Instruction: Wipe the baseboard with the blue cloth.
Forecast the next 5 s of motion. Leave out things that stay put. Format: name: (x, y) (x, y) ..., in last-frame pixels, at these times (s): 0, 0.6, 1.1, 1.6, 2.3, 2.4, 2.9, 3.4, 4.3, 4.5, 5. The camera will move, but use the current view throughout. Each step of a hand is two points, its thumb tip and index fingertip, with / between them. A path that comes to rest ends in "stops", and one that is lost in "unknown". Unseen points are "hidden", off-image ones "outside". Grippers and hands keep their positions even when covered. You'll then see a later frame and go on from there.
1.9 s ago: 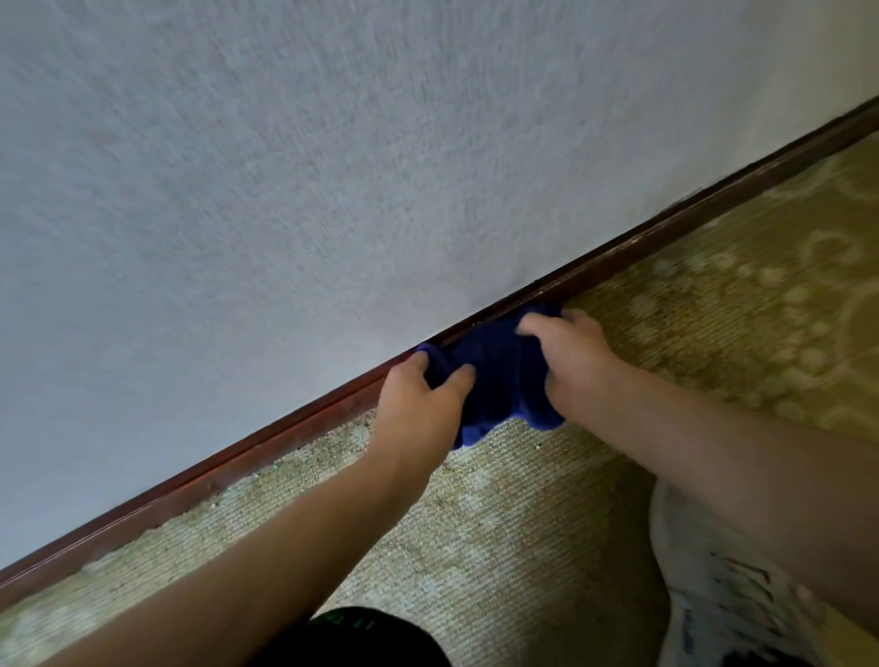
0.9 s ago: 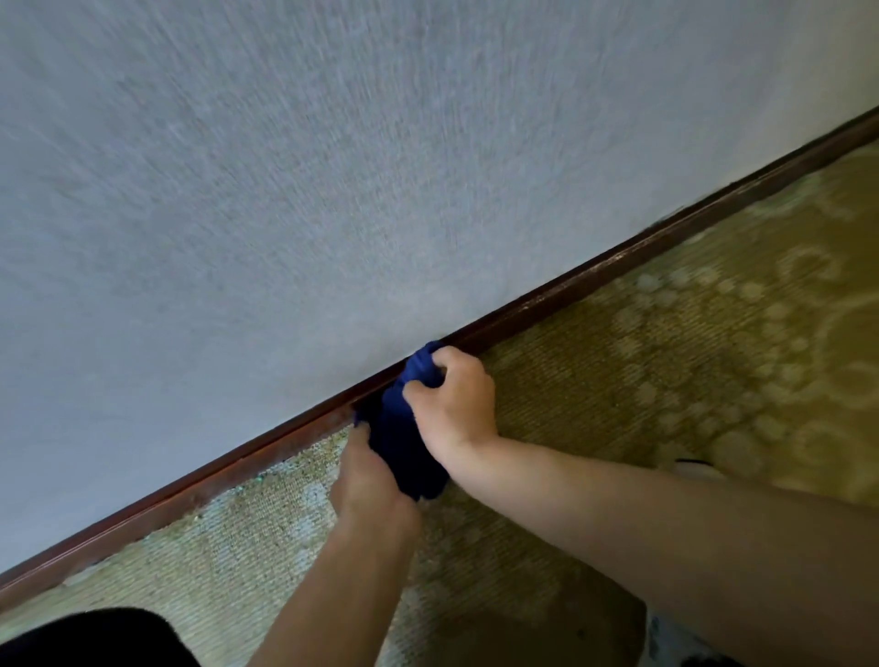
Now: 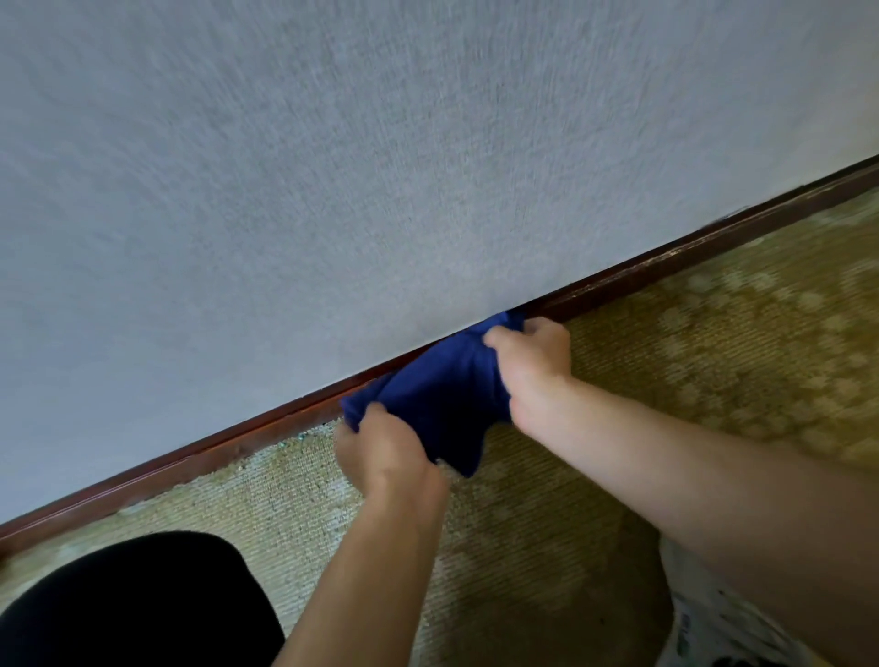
blue cloth: (442, 386) (511, 379) (613, 317) (532, 358) (589, 362) (618, 389) (633, 333) (707, 276) (717, 275) (715, 277) (691, 293)
left hand: (380, 408)/(381, 387) (437, 358)/(451, 362) (548, 311)/(552, 320) (498, 357)/(486, 356) (538, 359)/(521, 354) (558, 381)/(532, 378) (572, 312)/(568, 305) (649, 270)/(610, 291) (654, 269)/(664, 261) (644, 273)/(630, 265) (626, 280)/(615, 274)
right hand: (487, 337)/(492, 332) (567, 339)/(573, 335) (672, 271)/(681, 266) (566, 310)/(572, 302) (617, 313)/(613, 300) (640, 350)/(630, 334) (684, 314)/(685, 288) (780, 223)/(802, 216) (759, 238)/(771, 223) (756, 242)/(762, 232) (727, 257)/(740, 245)

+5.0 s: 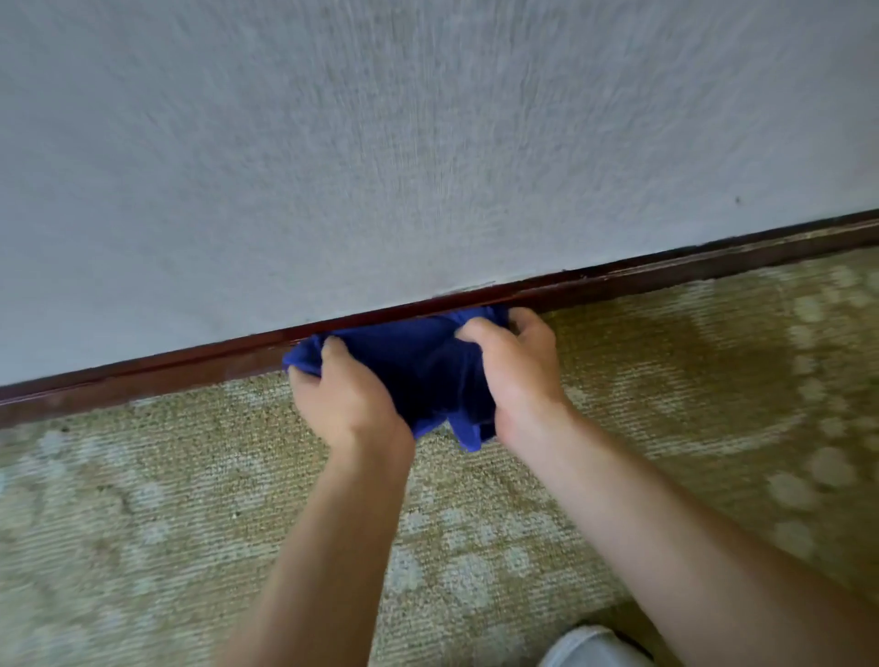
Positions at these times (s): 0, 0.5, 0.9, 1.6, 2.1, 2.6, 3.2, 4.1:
blue cloth: (411, 369) (398, 370) (479, 350) (492, 351) (393, 366) (469, 412) (610, 330) (609, 329)
left hand: (338, 337)/(331, 327) (313, 338)/(311, 327) (441, 336)/(435, 338) (448, 341)/(439, 335) (342, 337)/(337, 332) (393, 344)/(389, 338) (554, 295)/(542, 301) (553, 335)/(536, 324)
right hand: (464, 333)/(478, 323) (449, 330)/(461, 326) (545, 299)/(557, 294) (558, 290)/(570, 291) (449, 301)/(462, 305) (531, 379)/(533, 372) (686, 281)/(716, 277) (677, 268)/(709, 282)

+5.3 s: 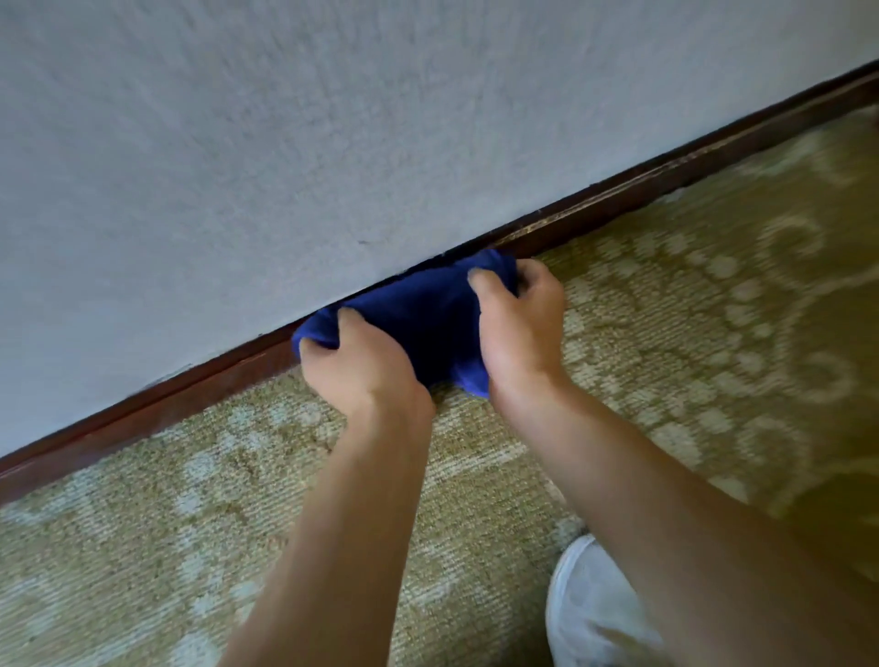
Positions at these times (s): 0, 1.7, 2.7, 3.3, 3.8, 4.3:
blue cloth: (422, 318) (466, 315) (601, 251) (720, 204) (819, 159) (822, 149)
left hand: (348, 311)/(340, 313) (411, 321)/(419, 313) (545, 235)/(524, 244) (646, 181)/(679, 210) (759, 138)/(760, 152) (766, 136)/(736, 155)
right hand: (477, 271)/(481, 279) (519, 228)/(527, 230) (673, 192)/(682, 185) (805, 171)/(821, 156) outside outside

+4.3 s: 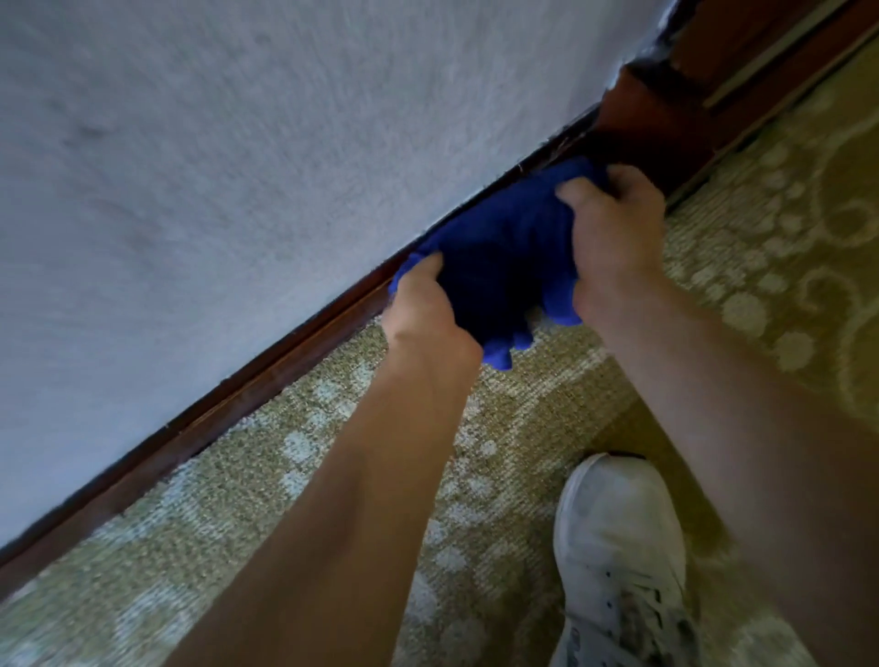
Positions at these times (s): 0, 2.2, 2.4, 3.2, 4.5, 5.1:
blue cloth: (503, 257) (223, 477) (262, 451) (485, 266) (656, 226) (643, 219)
right hand: (554, 185)/(562, 173) (258, 408)/(265, 393) (297, 378)/(299, 379) (529, 187)/(541, 169) (708, 209)/(710, 208) (708, 189)/(707, 185)

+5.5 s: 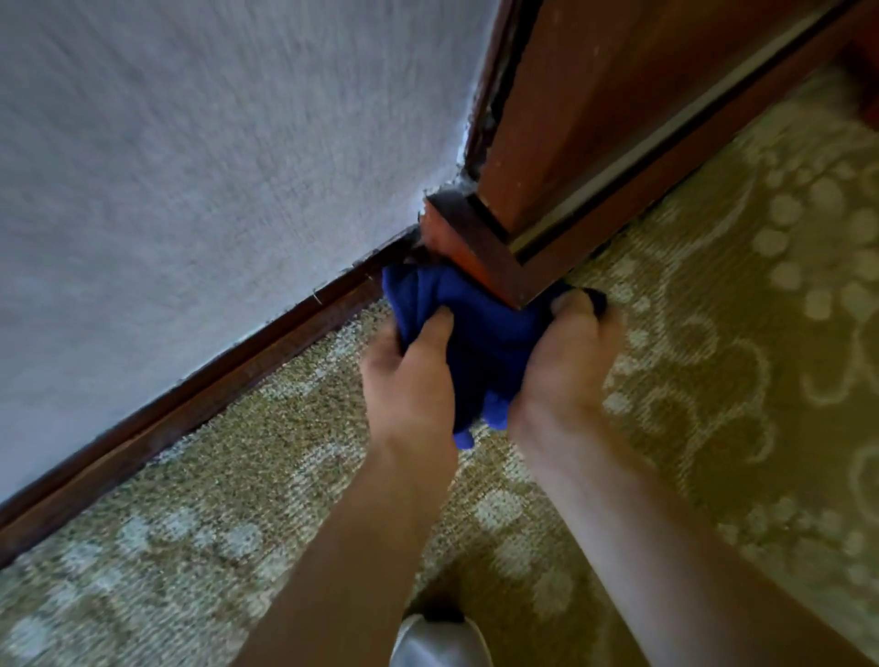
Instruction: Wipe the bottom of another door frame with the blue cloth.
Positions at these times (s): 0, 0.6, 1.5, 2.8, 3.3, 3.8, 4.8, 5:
blue cloth: (483, 341) (552, 424) (576, 340) (611, 313) (594, 326) (607, 305) (617, 292) (639, 277)
left hand: (449, 309)/(456, 290) (468, 376)/(446, 353) (551, 335)/(534, 327) (569, 316)/(572, 300) (554, 320)/(550, 303) (583, 290)/(577, 274) (585, 279)/(578, 269) (602, 267)/(593, 245)
right hand: (548, 292)/(554, 278) (626, 324)/(639, 294) (594, 267)/(613, 259) (653, 220)/(658, 207) (624, 240)/(622, 218) (644, 219)/(638, 201) (656, 216)/(654, 194) (679, 184)/(698, 174)

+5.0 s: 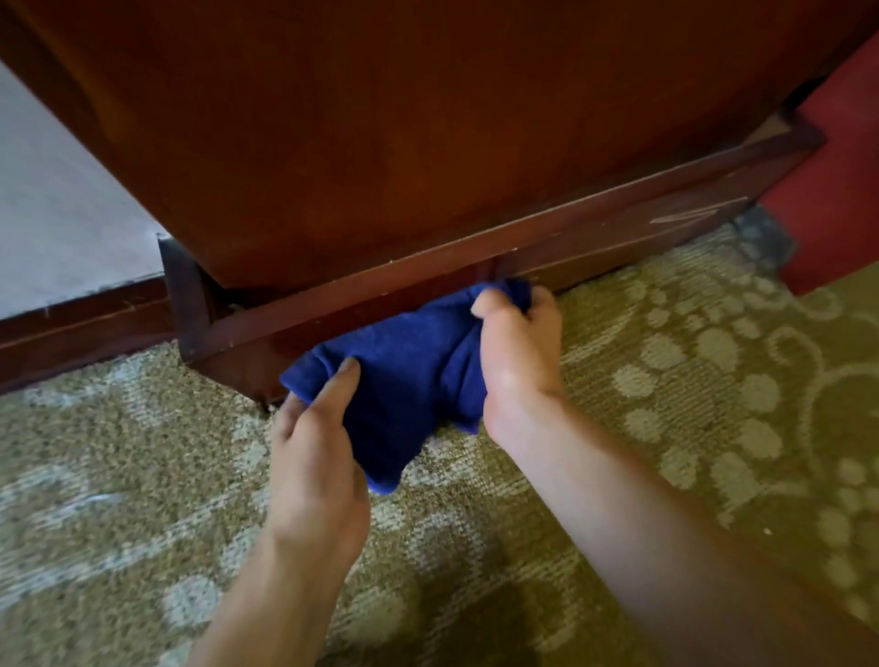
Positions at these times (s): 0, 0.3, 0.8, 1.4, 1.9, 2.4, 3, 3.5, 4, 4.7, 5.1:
blue cloth: (407, 375) (430, 376) (439, 348) (472, 387) (514, 373) (526, 347) (538, 293) (568, 294) (608, 274) (655, 269) (672, 272)
left hand: (355, 353)/(359, 329) (384, 356)/(384, 353) (394, 353)/(404, 339) (446, 361)/(426, 342) (480, 337)/(484, 342) (484, 309)/(481, 301) (494, 272)/(500, 261) (527, 276)/(521, 273) (567, 265)/(558, 265) (643, 248)/(622, 261) (664, 267)/(671, 276)
right hand: (476, 291)/(489, 284) (490, 308)/(498, 293) (517, 275)/(527, 258) (503, 328)/(518, 325) (553, 318)/(562, 304) (557, 286)/(570, 272) (603, 221)/(606, 212) (640, 221)/(652, 209) (679, 209)/(677, 194) (710, 210)/(727, 194) (717, 208)/(716, 205)

